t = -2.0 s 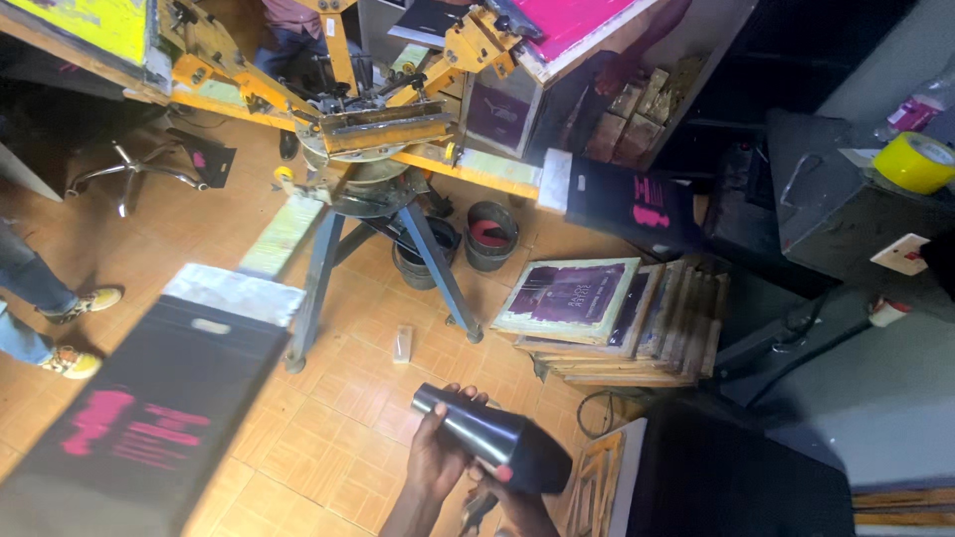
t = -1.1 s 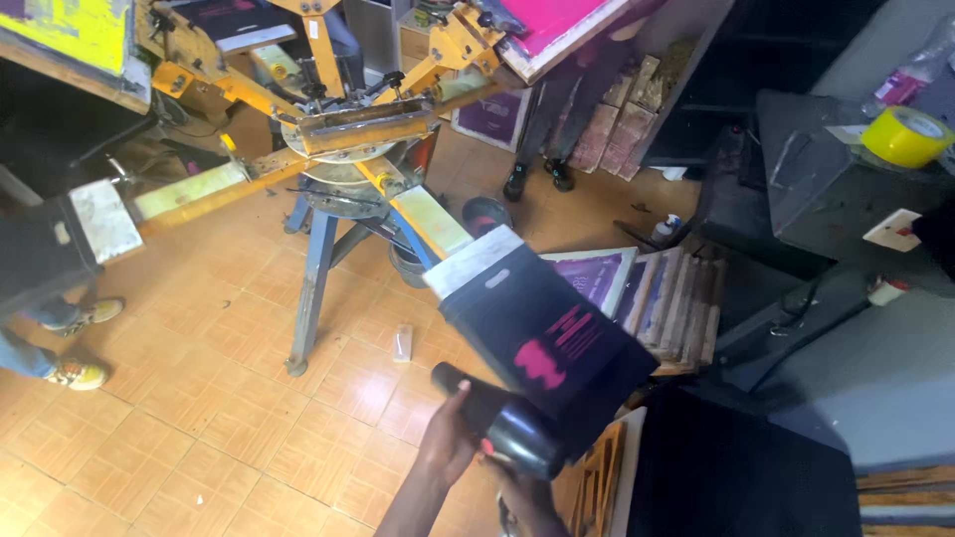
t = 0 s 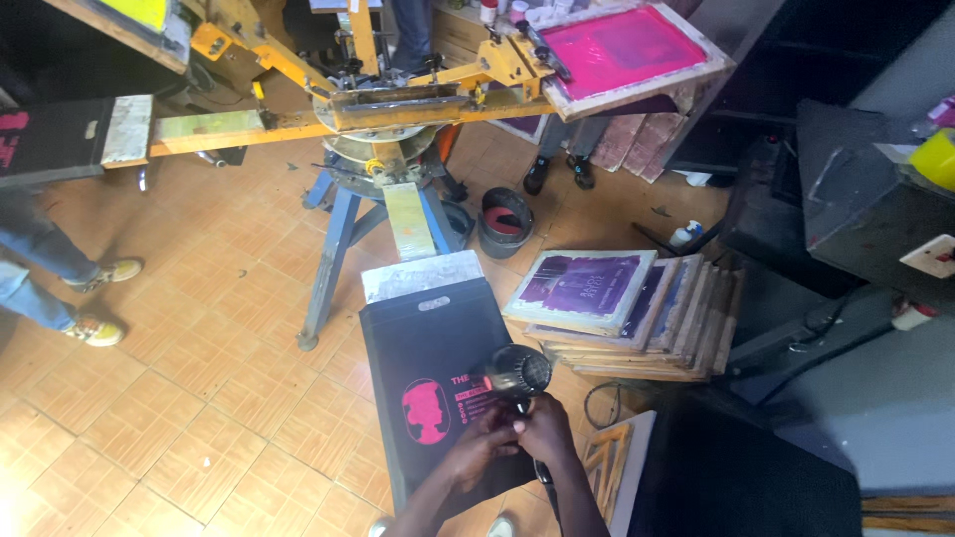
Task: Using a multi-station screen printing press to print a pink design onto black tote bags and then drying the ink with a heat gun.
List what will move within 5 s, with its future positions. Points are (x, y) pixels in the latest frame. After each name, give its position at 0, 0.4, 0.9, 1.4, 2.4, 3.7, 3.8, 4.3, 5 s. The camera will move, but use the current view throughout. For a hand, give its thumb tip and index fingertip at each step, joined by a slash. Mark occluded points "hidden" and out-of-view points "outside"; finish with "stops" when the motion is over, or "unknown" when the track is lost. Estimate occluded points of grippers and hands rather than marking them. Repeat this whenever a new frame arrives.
black hair dryer (heat gun): (515, 374) (502, 380) (503, 379) (525, 375) (528, 396) (399, 437) (383, 441) (416, 438) (357, 407)
left hand: (523, 427)/(524, 411) (513, 428)/(517, 406) (508, 423)/(516, 407) (532, 418)/(539, 399) (541, 440)/(552, 428) (408, 508)/(424, 482) (387, 512)/(406, 482) (303, 468)/(304, 452) (276, 469)/(267, 449)
right hand: (515, 419)/(519, 420) (501, 420)/(499, 416) (501, 421)/(500, 423) (524, 410)/(528, 416) (531, 437)/(535, 443) (404, 477)/(414, 468) (392, 480)/(396, 468) (408, 483)/(416, 471) (350, 446)/(358, 435)

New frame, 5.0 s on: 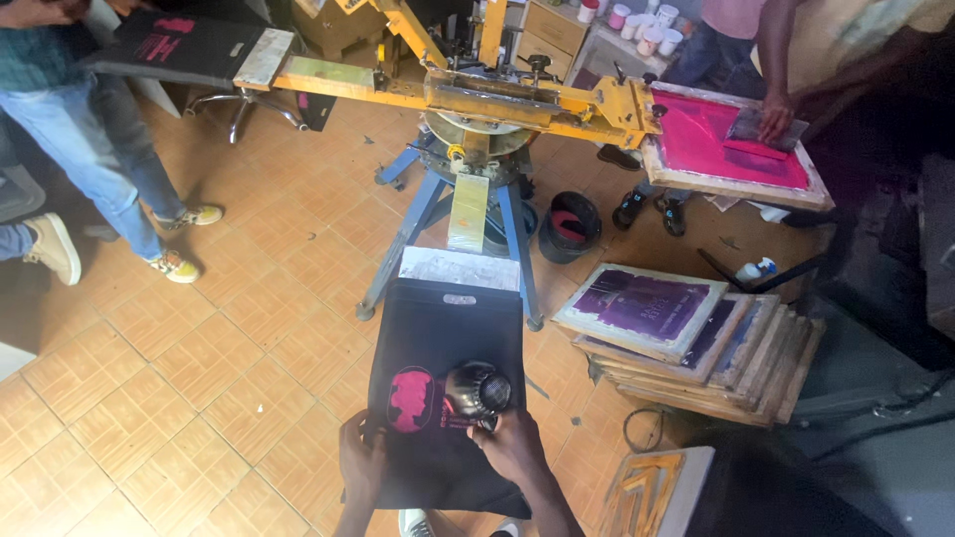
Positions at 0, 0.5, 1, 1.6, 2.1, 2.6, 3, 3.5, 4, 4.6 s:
black hair dryer (heat gun): (477, 392) (458, 423) (445, 391) (444, 399) (462, 436) (477, 390) (479, 443) (562, 413) (519, 453) (543, 458)
left hand: (377, 433)/(368, 412) (363, 432)/(367, 418) (379, 428)/(369, 419) (359, 438)/(360, 424) (361, 424)/(363, 419) (394, 397)/(393, 386) (394, 376)/(393, 364) (399, 392)/(391, 376) (410, 395)/(408, 385) (412, 389)/(409, 386)
right hand: (470, 429)/(474, 419) (459, 458)/(455, 442) (443, 425)/(451, 421) (440, 434)/(449, 426) (459, 473)/(454, 444) (464, 423)/(473, 401) (476, 478)/(477, 443) (539, 447)/(547, 449) (508, 484)/(525, 445) (528, 489)/(540, 456)

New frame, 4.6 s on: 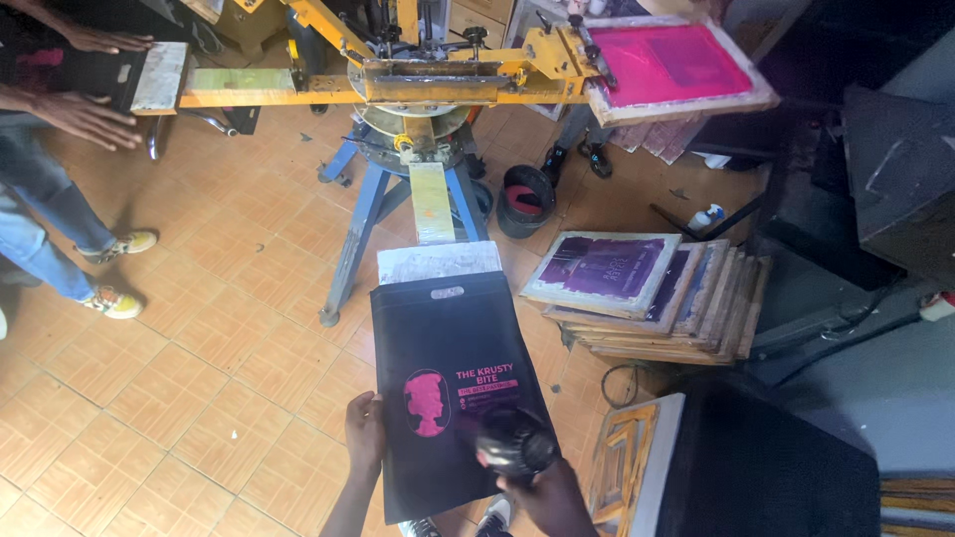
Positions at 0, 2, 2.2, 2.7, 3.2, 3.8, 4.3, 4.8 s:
black hair dryer (heat gun): (513, 443) (519, 429) (543, 436) (610, 436) (644, 397) (591, 383) (631, 365) (615, 380)
left hand: (374, 397)/(372, 393) (474, 399)/(494, 401) (515, 411)/(536, 408) (611, 378)/(632, 385) (617, 397)/(614, 375) (600, 412)/(600, 405) (646, 403)/(644, 394) (638, 422)/(639, 412)
right hand: (502, 476)/(509, 441) (500, 445)/(520, 409) (514, 460)/(532, 429) (573, 487)/(584, 462) (620, 435)/(625, 421) (578, 411)/(574, 413) (624, 401)/(621, 399) (607, 417)/(605, 407)

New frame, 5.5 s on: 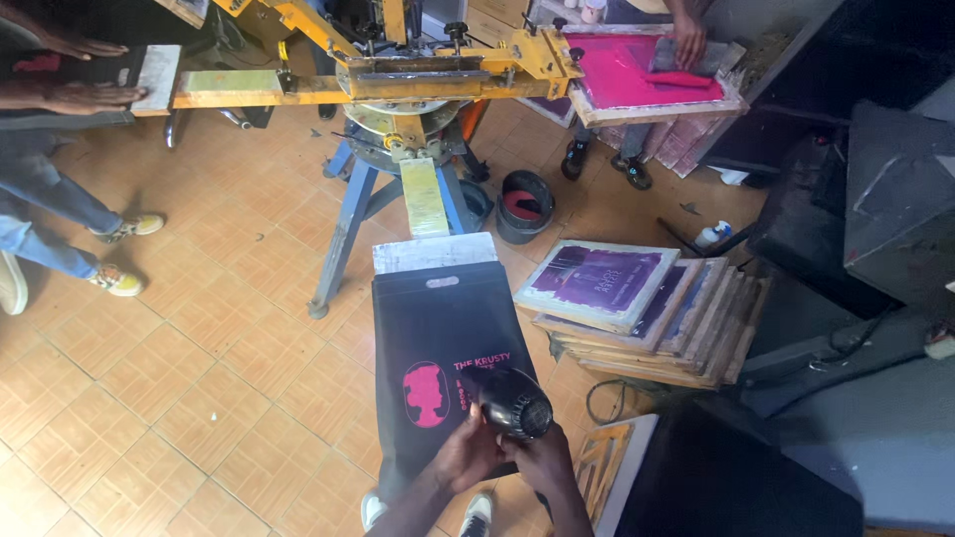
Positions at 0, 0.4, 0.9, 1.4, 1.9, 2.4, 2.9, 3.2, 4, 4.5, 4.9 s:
black hair dryer (heat gun): (512, 403) (535, 402) (534, 406) (504, 422) (427, 396) (436, 396) (460, 410) (425, 424) (427, 430) (448, 428) (448, 397)
left hand: (478, 407)/(514, 408) (505, 410)/(531, 418) (511, 422)/(525, 433) (484, 455)/(511, 448) (432, 459)/(452, 407) (445, 458)/(459, 415) (461, 485)/(483, 432) (435, 491)/(462, 444) (431, 498)/(457, 469) (456, 496)/(475, 485) (418, 468)/(430, 437)
right hand: (505, 440)/(513, 420) (519, 438)/(523, 429) (519, 446)/(524, 425) (485, 459)/(497, 426) (438, 428)/(433, 428) (441, 427)/(439, 416) (465, 443)/(465, 417) (432, 457)/(427, 425) (429, 465)/(430, 431) (454, 464)/(452, 421) (431, 429)/(442, 405)

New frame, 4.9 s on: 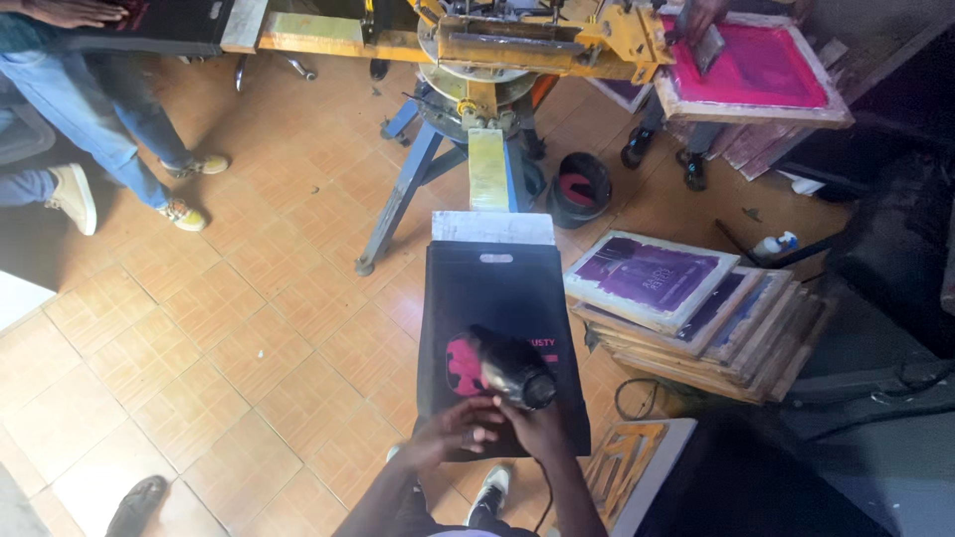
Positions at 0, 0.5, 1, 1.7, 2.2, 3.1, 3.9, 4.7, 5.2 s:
black hair dryer (heat gun): (515, 371) (530, 385) (552, 398) (555, 404) (526, 406) (593, 424) (632, 374) (630, 369) (589, 376)
left hand: (483, 435)/(493, 407) (478, 411)/(463, 369) (472, 402)/(463, 378) (488, 408)/(492, 410) (475, 361)/(502, 357) (562, 361)/(590, 361) (614, 387)/(629, 391) (637, 409)/(640, 400) (605, 427)/(611, 408)
right hand: (497, 399)/(507, 378) (514, 416)/(542, 374) (534, 429)/(551, 412) (534, 433)/(547, 404) (499, 424)/(518, 391) (598, 448)/(612, 444) (612, 399)/(610, 401) (610, 406)/(608, 398) (578, 411)/(584, 395)

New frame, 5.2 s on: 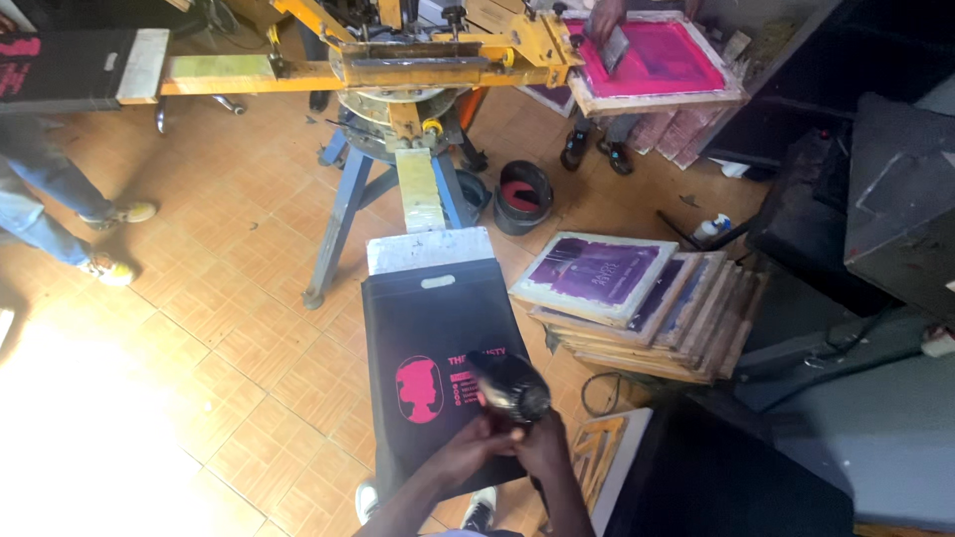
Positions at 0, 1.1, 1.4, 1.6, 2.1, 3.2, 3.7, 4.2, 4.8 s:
black hair dryer (heat gun): (510, 386) (560, 425) (475, 417) (442, 396) (448, 399) (434, 374) (439, 407) (436, 439) (421, 413)
left hand: (523, 438)/(532, 416) (520, 417)/(552, 430) (438, 424)/(471, 425) (404, 402)/(440, 396) (426, 424)/(456, 405) (390, 391)/(440, 372) (393, 414)/(443, 407) (421, 488)/(448, 464) (421, 491)/(438, 431)
right hand: (506, 423)/(512, 406) (543, 459)/(544, 451) (468, 452)/(467, 433) (442, 431)/(438, 418) (445, 434)/(448, 410) (433, 411)/(431, 387) (428, 443)/(432, 415) (428, 479)/(439, 439) (411, 447)/(419, 420)

